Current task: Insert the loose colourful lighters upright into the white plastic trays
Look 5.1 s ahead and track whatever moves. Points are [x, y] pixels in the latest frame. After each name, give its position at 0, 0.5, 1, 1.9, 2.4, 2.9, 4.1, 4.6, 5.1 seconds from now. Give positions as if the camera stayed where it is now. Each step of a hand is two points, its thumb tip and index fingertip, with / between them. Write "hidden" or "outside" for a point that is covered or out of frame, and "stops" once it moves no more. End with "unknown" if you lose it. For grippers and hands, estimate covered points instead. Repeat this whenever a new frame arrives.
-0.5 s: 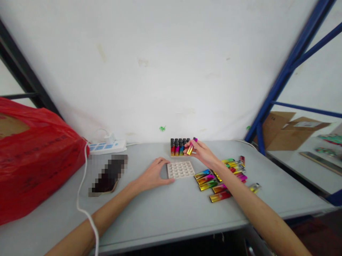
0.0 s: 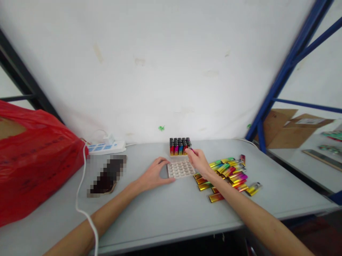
white plastic tray: [181, 169] [180, 169] [180, 170] [174, 165] [177, 171] [180, 170] stops
purple and gold lighter: [191, 151] [184, 155] [175, 160] [168, 160] stops
gold lighter: hidden hidden hidden hidden hidden [232, 155] [186, 153] [175, 162] [172, 163]
red and gold lighter: [217, 197] [217, 197] [217, 197] [216, 196] [209, 182] stops
left hand: [174, 180]/[172, 165] [175, 181]/[171, 165] [176, 182]/[173, 165] [166, 174]/[163, 161] [169, 183]/[167, 162] [175, 182]/[171, 162] [177, 183]/[172, 165] stops
right hand: [185, 148]/[192, 158] [181, 154]/[185, 161] [171, 161]/[174, 162] [218, 190]/[215, 171] [220, 167]/[215, 157] [230, 156]/[229, 157] [185, 145]/[184, 159] [174, 158]/[177, 164] [169, 168]/[175, 167]

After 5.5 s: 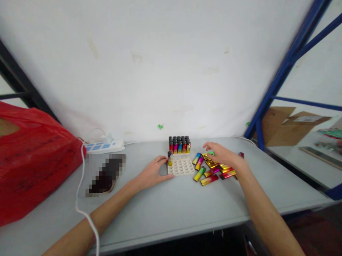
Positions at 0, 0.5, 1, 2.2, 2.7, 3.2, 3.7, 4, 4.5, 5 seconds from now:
green and gold lighter: [208, 153] [207, 146] [201, 147] [181, 163] [171, 162] stops
blue and gold lighter: [196, 159] [196, 159] [196, 159] [196, 159] [196, 159] [197, 159] [197, 154] [195, 148] [191, 147] [189, 157]
right hand: [208, 154]/[202, 149] [207, 146]/[207, 147] [194, 145]/[202, 151] [174, 157]/[182, 163] [167, 167]/[173, 163] [198, 157]/[194, 155] [197, 154]/[199, 156] [193, 146]/[196, 147] [187, 146]/[188, 151] [186, 147]/[190, 159]

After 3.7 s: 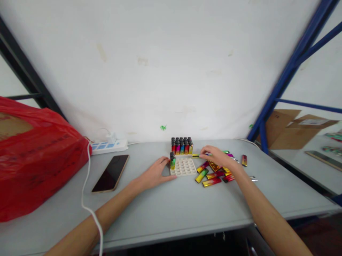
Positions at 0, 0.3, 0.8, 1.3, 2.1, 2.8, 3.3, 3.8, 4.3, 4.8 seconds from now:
blue and gold lighter: [199, 156] [198, 149] [194, 149] [192, 158] [177, 164] [173, 166] stops
magenta and gold lighter: [203, 167] [203, 167] [203, 167] hidden hidden hidden [203, 165] [199, 148] [193, 151] [195, 154]
right hand: [199, 156]/[201, 157] [196, 147]/[198, 149] [190, 147]/[190, 153] [188, 148]/[192, 161] [175, 160]/[177, 162] [176, 163]/[179, 165] [204, 167]/[201, 166] [196, 148]/[196, 149] [190, 146]/[191, 154] [187, 150]/[193, 159]

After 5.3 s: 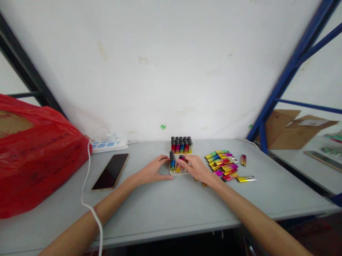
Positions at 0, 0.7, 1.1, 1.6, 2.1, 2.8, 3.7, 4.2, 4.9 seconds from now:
magenta and gold lighter: [180, 165] [171, 168] stops
green and gold lighter: [200, 175] [200, 175] [198, 176] [196, 164] [198, 151] [194, 153] [178, 158] stops
green and gold lighter: [211, 155] [211, 155] [211, 155] [211, 155] [211, 155] [211, 155] [211, 155] [210, 154] [197, 151]
right hand: [177, 160]/[182, 167] [190, 160]/[189, 161] [197, 178]/[195, 173] [194, 169]/[196, 166] [195, 145]/[195, 152] [187, 149]/[192, 158] [174, 161]/[177, 161] [210, 156]/[205, 154] [191, 150]/[193, 150]

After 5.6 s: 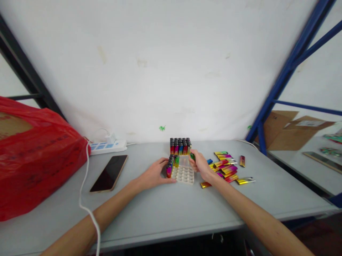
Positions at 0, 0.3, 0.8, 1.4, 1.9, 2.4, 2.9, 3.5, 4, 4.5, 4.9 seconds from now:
green and gold lighter: [193, 157] [191, 156] [184, 163] [178, 164] [176, 162] [176, 164] [176, 164] [176, 164] [176, 164] [176, 164] hidden
blue and gold lighter: [208, 162] [208, 162] [208, 162] [208, 162] [208, 162] [208, 162] [199, 155] [194, 149] [196, 155] [184, 166] [176, 164]
right hand: [189, 148]/[194, 161] [188, 147]/[189, 162] [179, 161]/[183, 165] [176, 163]/[180, 164] [175, 163]/[178, 164] [209, 161]/[201, 157] [199, 157]/[201, 155] [192, 147]/[191, 150] [189, 151]/[193, 160] [179, 160]/[186, 166] [174, 168]/[180, 169]

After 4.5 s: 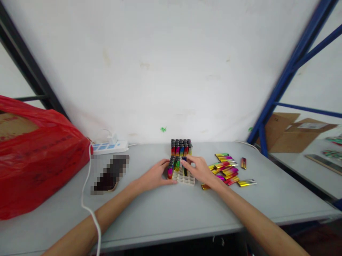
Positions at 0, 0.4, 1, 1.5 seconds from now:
blue and gold lighter: [185, 167] [178, 165] stops
green and gold lighter: [222, 154] [222, 154] [220, 156] [206, 154]
right hand: [180, 161]/[187, 168] [175, 169]/[181, 170] [220, 154]/[219, 151] [207, 155]/[206, 155]

